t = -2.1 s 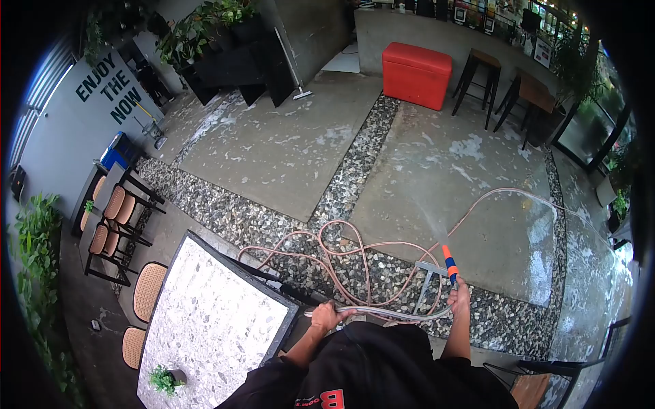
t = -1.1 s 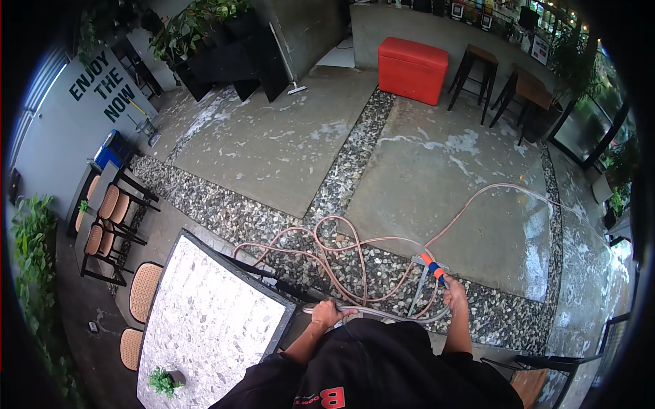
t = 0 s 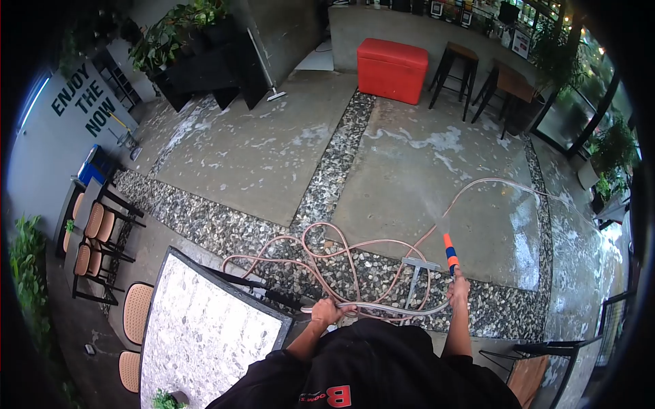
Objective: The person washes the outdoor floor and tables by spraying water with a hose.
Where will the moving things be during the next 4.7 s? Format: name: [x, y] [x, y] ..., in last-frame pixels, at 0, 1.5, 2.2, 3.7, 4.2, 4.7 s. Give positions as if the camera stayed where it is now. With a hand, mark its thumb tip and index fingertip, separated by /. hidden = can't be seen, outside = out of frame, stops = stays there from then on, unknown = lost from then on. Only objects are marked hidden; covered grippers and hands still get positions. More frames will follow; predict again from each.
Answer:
hose with orange and blue spray nozzle: [451, 255] [453, 243] [448, 210] [430, 248] [416, 239] [405, 236]
left hand: [354, 308]/[331, 306] [351, 305]/[328, 304] [405, 282]/[404, 285] [409, 289]/[398, 309] [401, 285]/[391, 305] [394, 283]/[384, 302]
right hand: [458, 268]/[454, 274] [459, 260]/[454, 267] [453, 219]/[448, 227] [427, 263]/[417, 268] [413, 255]/[403, 263] [405, 254]/[395, 261]

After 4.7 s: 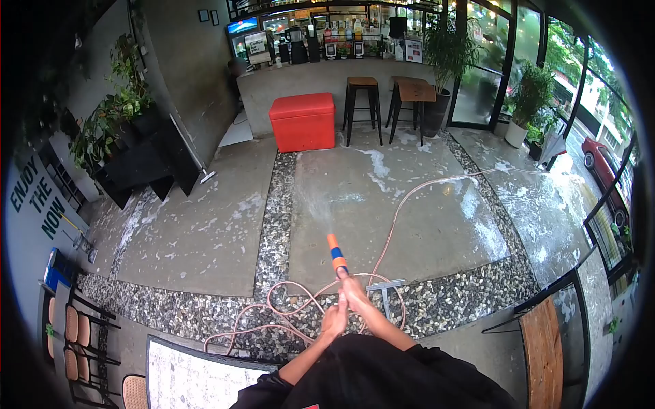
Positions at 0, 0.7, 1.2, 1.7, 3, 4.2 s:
hose with orange and blue spray nozzle: [337, 256] [407, 256] [322, 261] [418, 260] [323, 227] [335, 203]
left hand: [342, 296]/[345, 318] [399, 293]/[393, 313] [335, 297]/[339, 316] [412, 295]/[405, 314] [314, 247]/[322, 272] [321, 236]/[333, 246]
right hand: [342, 269]/[338, 280] [406, 268]/[398, 279] [330, 270]/[327, 282] [418, 271]/[409, 281] [332, 213]/[322, 229] [351, 211]/[334, 220]

